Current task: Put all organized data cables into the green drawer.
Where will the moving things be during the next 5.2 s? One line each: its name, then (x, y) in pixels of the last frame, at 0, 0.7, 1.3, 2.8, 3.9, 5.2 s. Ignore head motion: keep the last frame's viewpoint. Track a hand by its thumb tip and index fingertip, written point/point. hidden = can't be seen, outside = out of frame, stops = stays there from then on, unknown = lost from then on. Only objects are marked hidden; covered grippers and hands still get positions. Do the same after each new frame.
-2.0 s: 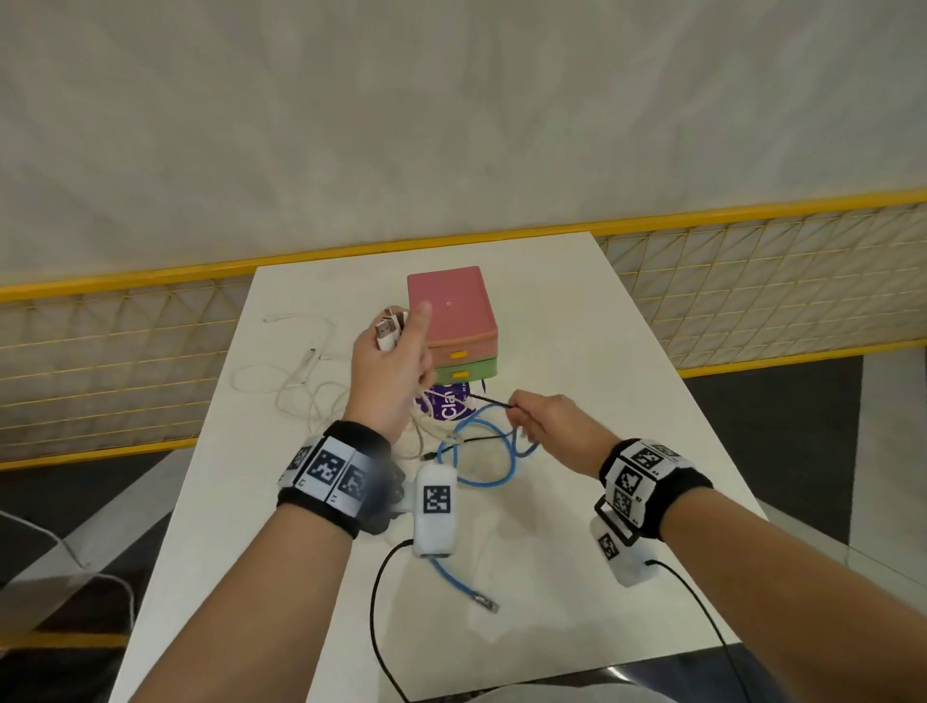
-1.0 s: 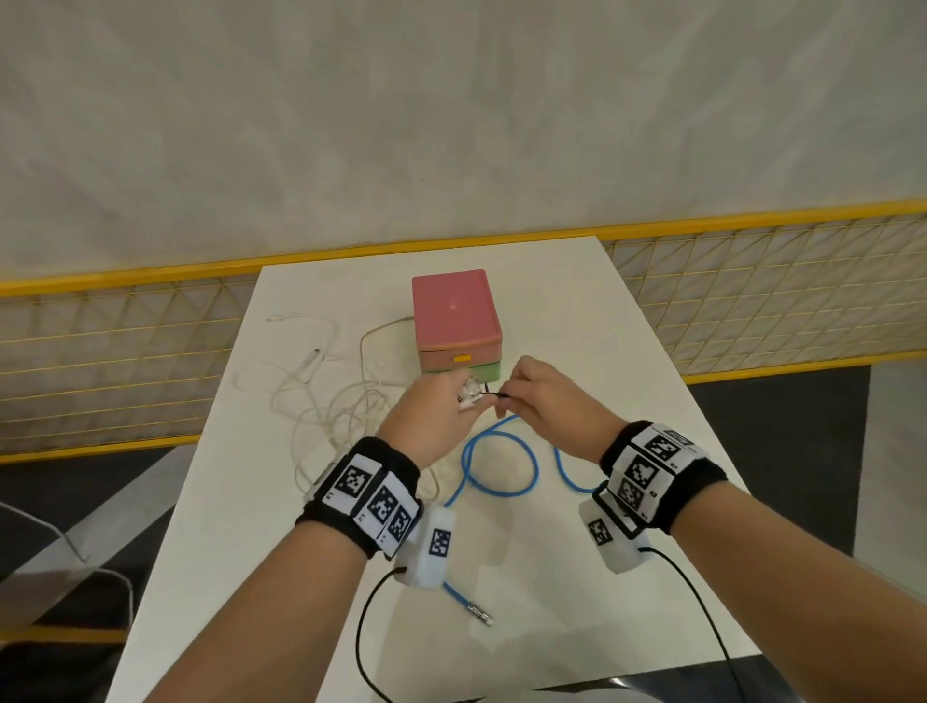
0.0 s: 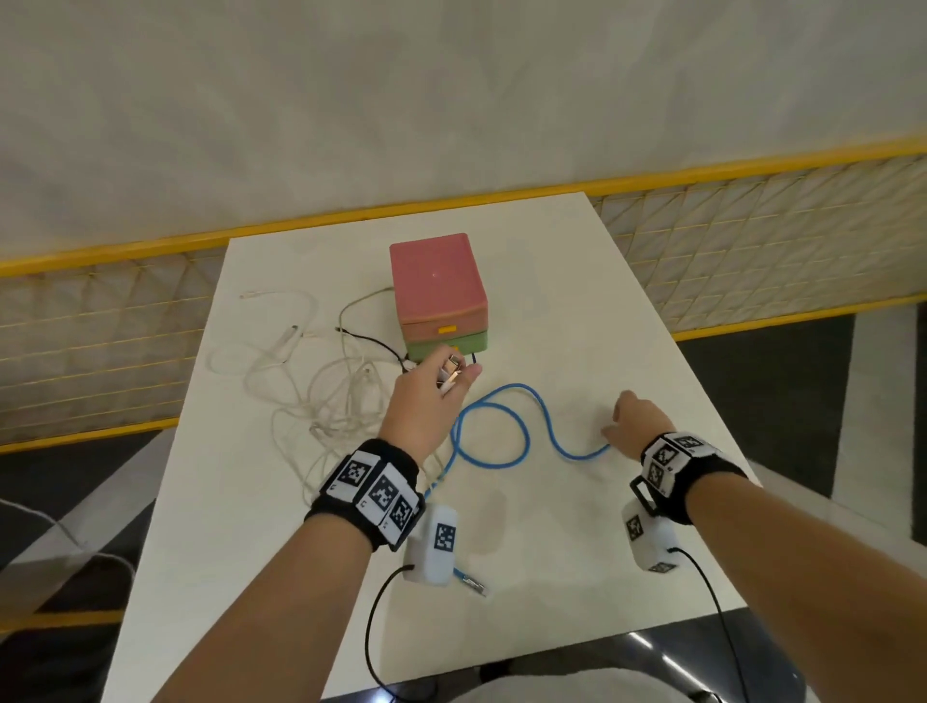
bundle of mostly white data cables: (413, 381) (441, 354) (428, 367) (376, 335) (392, 331) (406, 341)
blue network cable: (495, 435) (481, 441) (514, 461) (463, 348) (304, 347) (410, 350)
left hand: (476, 364)/(465, 373) (488, 323)/(483, 327) (486, 353)/(479, 346) (406, 295)/(390, 279) (451, 310)/(435, 282) (375, 265)/(367, 312)
right hand: (609, 429)/(623, 414) (477, 361)/(477, 354) (497, 349)/(512, 374) (519, 378)/(513, 398) (383, 381)/(361, 369) (406, 377)/(431, 397)

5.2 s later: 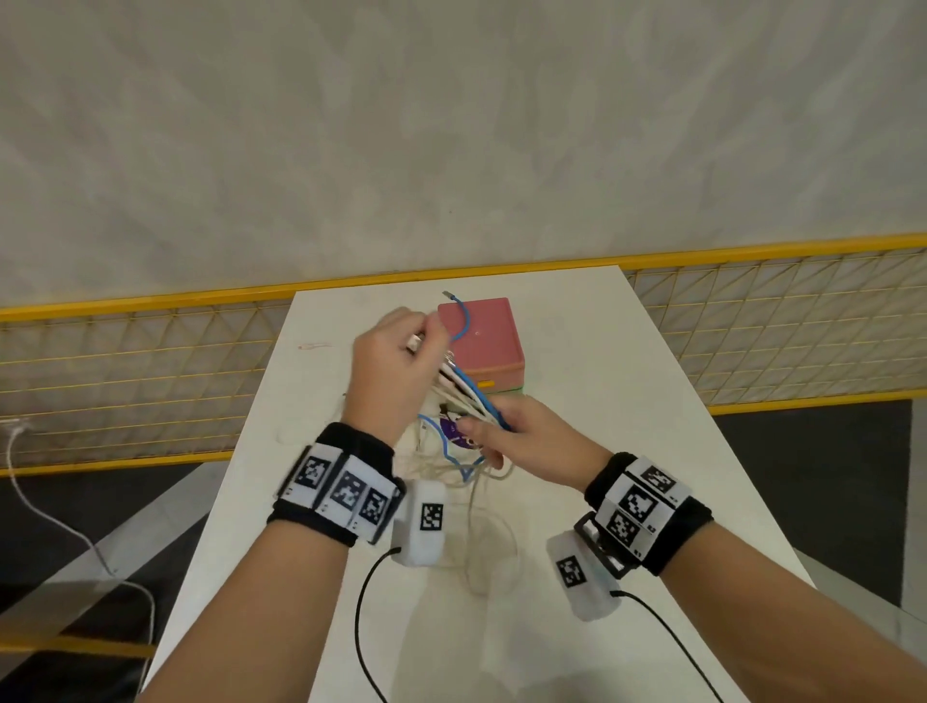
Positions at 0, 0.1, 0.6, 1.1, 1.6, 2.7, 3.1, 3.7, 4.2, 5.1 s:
bundle of mostly white data cables: (456, 388) (461, 384) (501, 414) (489, 383) (498, 376) (496, 346) (475, 340) (497, 344) (504, 327) (490, 292)
blue network cable: (472, 391) (472, 386) (494, 408) (477, 375) (501, 383) (498, 336) (464, 337) (526, 344) (505, 325) (459, 420)
left hand: (436, 322)/(426, 361) (424, 317)/(427, 354) (502, 366)/(509, 365) (439, 325)/(452, 324) (458, 315)/(467, 321) (470, 289)/(443, 348) (418, 295)/(415, 356) (469, 305)/(439, 362) (487, 285)/(485, 331) (476, 279)/(462, 305)
right hand: (454, 421)/(475, 440) (470, 404)/(483, 433) (483, 408)/(470, 415) (514, 382)/(503, 399) (520, 385)/(498, 394) (500, 384)/(495, 299) (512, 353)/(499, 353) (542, 336)/(554, 366) (485, 340)/(477, 304) (518, 313)/(512, 313)

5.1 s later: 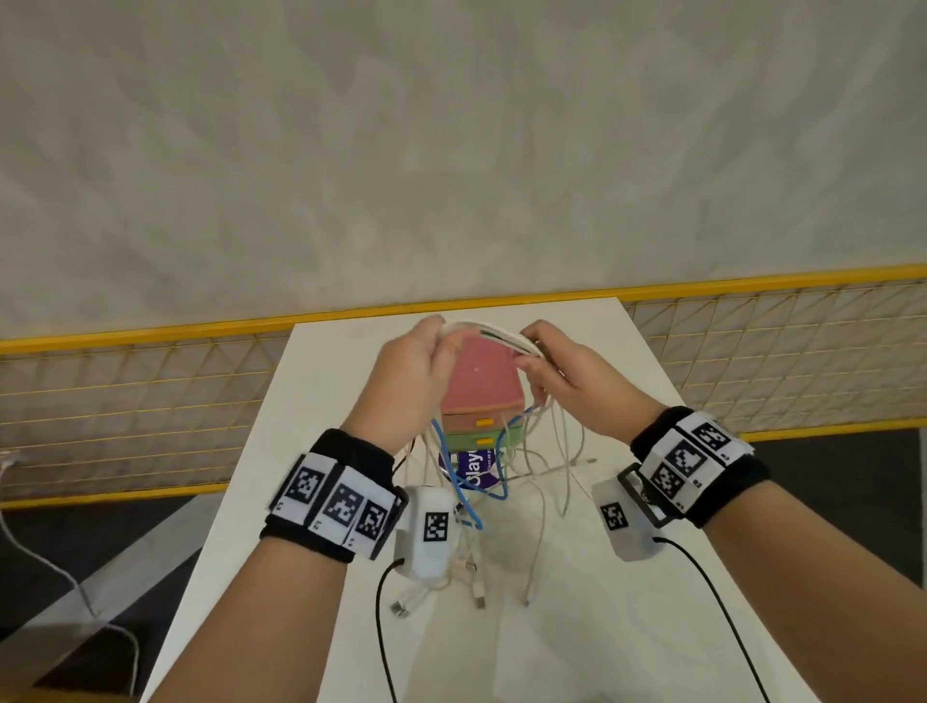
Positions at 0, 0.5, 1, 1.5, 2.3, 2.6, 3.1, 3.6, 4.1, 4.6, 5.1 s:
bundle of mostly white data cables: (488, 338) (472, 316) (458, 344) (445, 333) (449, 332) (456, 324) (470, 385) (482, 347) (494, 388) (496, 395) (494, 414)
blue network cable: (456, 471) (472, 319) (460, 351) (445, 333) (449, 332) (459, 319) (465, 395) (474, 424) (492, 442) (486, 410) (500, 413)
left hand: (473, 326)/(460, 351) (426, 277)/(423, 320) (423, 283)/(414, 328) (389, 288)/(398, 326) (380, 284)/(402, 320) (386, 272)/(408, 310) (452, 320)/(459, 343) (499, 385)/(477, 334) (466, 395)/(462, 403) (463, 428)/(471, 424) (496, 421)/(479, 426)
right hand: (517, 359)/(511, 359) (575, 442)/(562, 449) (579, 465)/(589, 385) (506, 424)/(500, 432) (552, 452)/(557, 443) (556, 473)/(572, 466) (522, 367)/(511, 298) (506, 323)/(473, 306) (540, 413)/(529, 307) (545, 376)/(524, 371) (512, 410)/(500, 400)

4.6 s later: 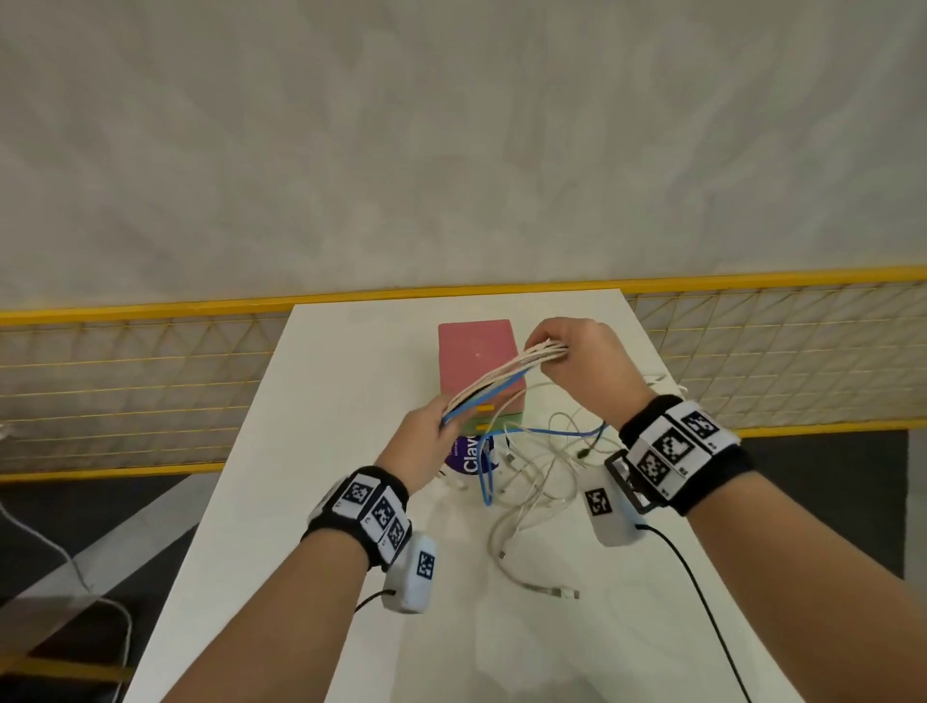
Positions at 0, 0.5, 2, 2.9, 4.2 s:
bundle of mostly white data cables: (500, 380) (498, 398) (493, 384) (495, 374) (478, 374)
blue network cable: (490, 394) (503, 398) (501, 467) (504, 470) (475, 356)
left hand: (466, 411)/(474, 408) (500, 405)/(482, 411) (510, 327)/(514, 333) (488, 306)/(473, 339) (530, 368)/(496, 398)
right hand: (551, 362)/(530, 356) (516, 395)/(504, 384) (469, 394)/(460, 392) (461, 391)/(469, 387) (491, 404)/(494, 432)

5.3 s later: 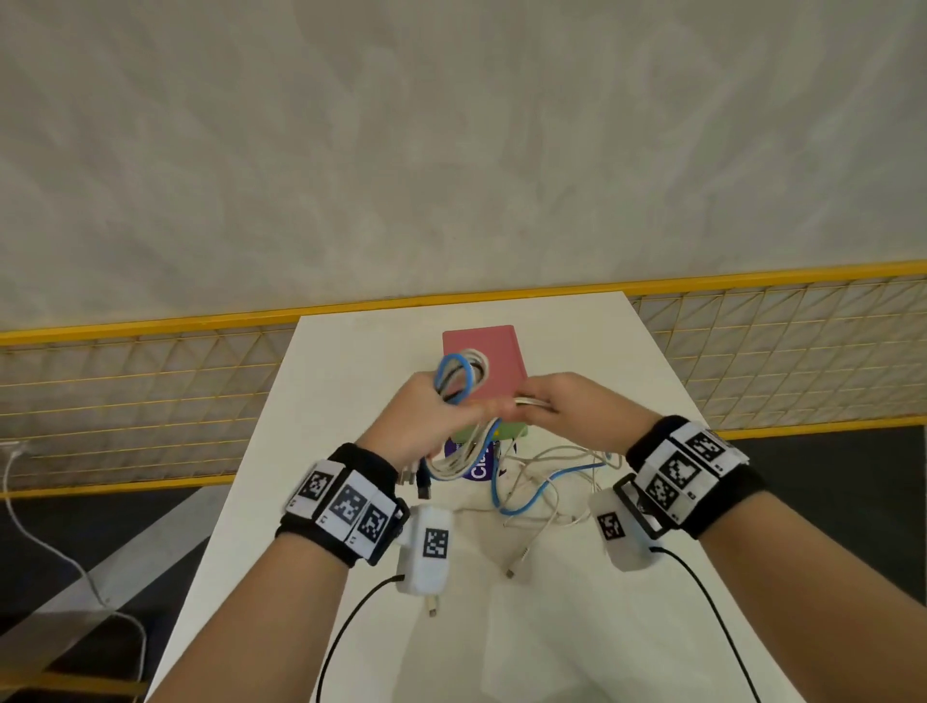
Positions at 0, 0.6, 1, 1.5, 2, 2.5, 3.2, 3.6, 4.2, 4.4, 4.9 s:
bundle of mostly white data cables: (463, 406) (473, 399) (484, 406) (477, 400) (418, 366) (426, 367) (470, 418) (458, 407) (461, 415) (443, 392) (428, 377)
blue network cable: (458, 391) (458, 391) (479, 391) (466, 385) (426, 362) (422, 371) (462, 408) (443, 410) (449, 391) (424, 372) (414, 362)
left hand: (510, 401)/(464, 412) (510, 381)/(469, 422) (527, 367)/(519, 423) (504, 357)/(509, 389) (409, 299)/(423, 327) (458, 309)/(449, 346) (500, 427)/(474, 432) (481, 375)/(455, 413) (501, 365)/(494, 385) (462, 355)/(460, 372) (454, 337)/(441, 348)
right hand: (505, 411)/(512, 415) (535, 391)/(530, 410) (501, 398)/(493, 406) (496, 415)/(502, 403) (496, 429)/(491, 423) (460, 446)/(469, 450) (498, 416)/(471, 358) (514, 408)/(512, 421) (476, 415)/(469, 414) (464, 430)/(455, 384) (447, 445)/(445, 398)

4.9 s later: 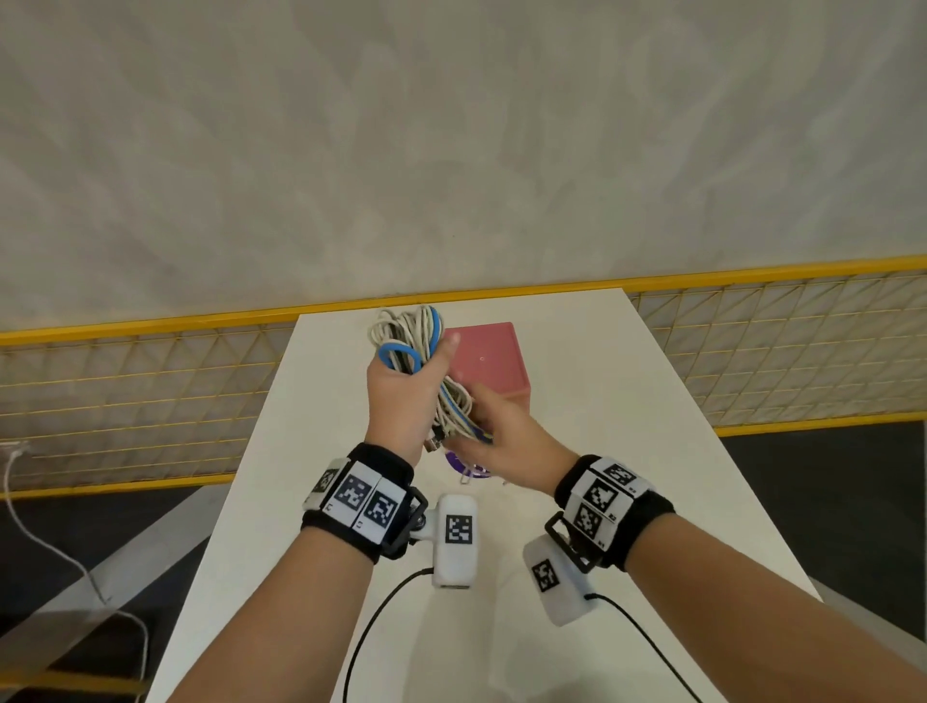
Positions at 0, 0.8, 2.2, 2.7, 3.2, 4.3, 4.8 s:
bundle of mostly white data cables: (427, 374) (409, 362) (449, 420) (441, 416) (446, 412) (447, 413) (439, 402)
blue network cable: (413, 359) (395, 348) (445, 405) (434, 400) (436, 395) (437, 396) (437, 386)
left hand: (453, 334)/(439, 345) (435, 323)/(423, 331) (480, 429)/(473, 426) (471, 403)/(460, 406) (484, 395)/(466, 384) (474, 393)/(468, 391) (467, 400)/(446, 392)
right hand: (446, 442)/(444, 395) (446, 422)/(467, 340) (495, 427)/(480, 368) (494, 374)/(485, 392) (473, 400)/(458, 397) (481, 409)/(454, 380) (549, 428)/(535, 403)

